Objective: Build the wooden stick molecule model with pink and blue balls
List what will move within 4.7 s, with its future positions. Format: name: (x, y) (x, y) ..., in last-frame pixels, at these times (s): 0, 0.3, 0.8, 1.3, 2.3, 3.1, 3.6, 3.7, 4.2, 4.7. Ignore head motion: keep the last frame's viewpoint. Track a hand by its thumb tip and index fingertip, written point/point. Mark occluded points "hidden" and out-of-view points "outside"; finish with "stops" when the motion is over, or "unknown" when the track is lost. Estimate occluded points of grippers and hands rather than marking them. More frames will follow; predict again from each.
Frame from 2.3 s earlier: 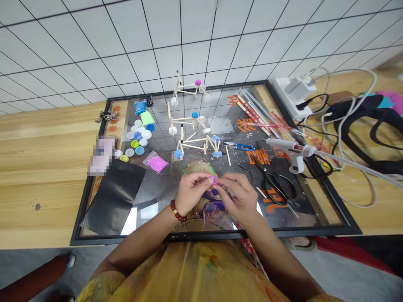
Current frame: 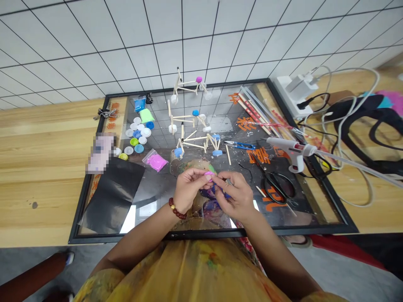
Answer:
small piece of pink clay: (209, 174) (212, 177) (217, 182) (214, 182) (217, 177) (214, 179) (216, 179) (217, 179) (212, 175) (215, 177)
left hand: (213, 176)/(209, 174) (216, 178)/(211, 178) (220, 182)/(221, 178) (216, 179)/(213, 179) (218, 182)/(216, 175) (216, 181)/(215, 176) (213, 177)/(216, 172) (213, 177)/(211, 164) (211, 174)/(212, 173) (209, 173)/(210, 176)
right hand: (219, 187)/(211, 176) (217, 186)/(213, 184) (220, 178)/(220, 179) (217, 185)/(214, 180) (219, 183)/(217, 174) (224, 187)/(221, 178) (219, 180)/(216, 177) (221, 179)/(219, 175) (219, 183)/(216, 173) (219, 180)/(217, 180)

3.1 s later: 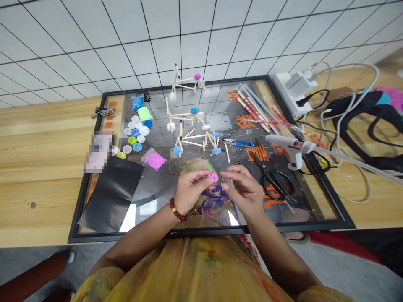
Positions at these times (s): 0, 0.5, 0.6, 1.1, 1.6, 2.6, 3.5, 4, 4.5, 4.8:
small piece of pink clay: (213, 177) (215, 177) (216, 176) (212, 173) (214, 175) (210, 174) (210, 175) (207, 175) (205, 168) (214, 143)
left hand: (215, 179)/(215, 174) (212, 175)/(215, 170) (213, 175)/(211, 162) (210, 172)/(212, 171) (208, 171)/(210, 173) (213, 175)/(209, 174) (214, 177)/(209, 175) (211, 175)/(204, 173) (211, 170)/(207, 165) (220, 146)/(216, 142)
right hand: (223, 184)/(220, 176) (218, 178)/(216, 174) (220, 177)/(218, 173) (218, 180)/(216, 171) (219, 178)/(216, 178) (215, 182)/(216, 181) (218, 180)/(216, 178) (218, 184)/(213, 173) (218, 174)/(210, 173) (217, 149)/(213, 140)

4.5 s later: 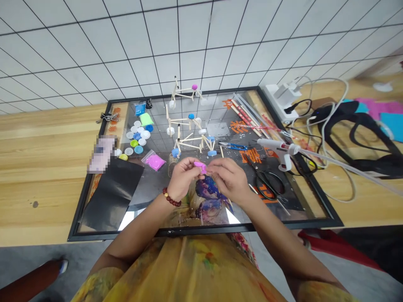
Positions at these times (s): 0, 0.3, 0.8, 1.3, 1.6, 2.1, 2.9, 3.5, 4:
small piece of pink clay: (201, 167) (209, 144) (217, 148) (216, 150) (217, 152) (212, 153) (214, 152) (212, 151) (211, 151)
left hand: (206, 168)/(203, 165) (215, 147)/(211, 144) (217, 146)/(218, 146) (220, 152)/(217, 148) (218, 151)/(213, 146) (216, 152)/(212, 150) (219, 154)/(215, 149) (216, 151)/(209, 151) (212, 147)/(207, 148)
right hand: (213, 172)/(205, 171) (212, 149)/(209, 142) (217, 148)/(220, 148) (217, 152)/(218, 148) (219, 149)/(219, 149) (212, 158)/(210, 152) (215, 155)/(216, 149) (215, 156)/(214, 154) (216, 155)/(214, 150)

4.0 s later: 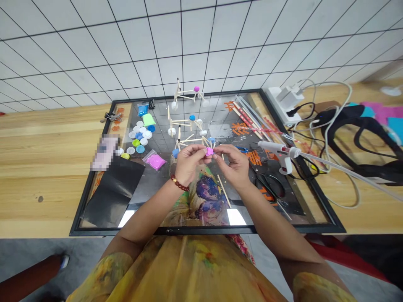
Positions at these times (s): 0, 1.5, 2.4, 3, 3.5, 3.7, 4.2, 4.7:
left hand: (210, 148)/(206, 149) (212, 152)/(209, 149) (214, 152)/(209, 146) (214, 152)/(209, 151) (214, 152)/(209, 151) (213, 151)/(208, 152) (212, 151)/(209, 151) (216, 154)/(213, 151)

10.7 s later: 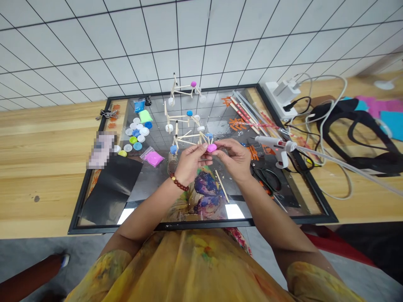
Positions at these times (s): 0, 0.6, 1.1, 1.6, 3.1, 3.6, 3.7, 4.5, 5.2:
left hand: (210, 144)/(210, 148) (215, 149)/(215, 146) (213, 149)/(213, 146) (213, 147)/(212, 148) (210, 145)/(210, 147) (212, 149)/(211, 148) (212, 149)/(212, 148) (214, 150)/(212, 149) (216, 152)/(212, 146)

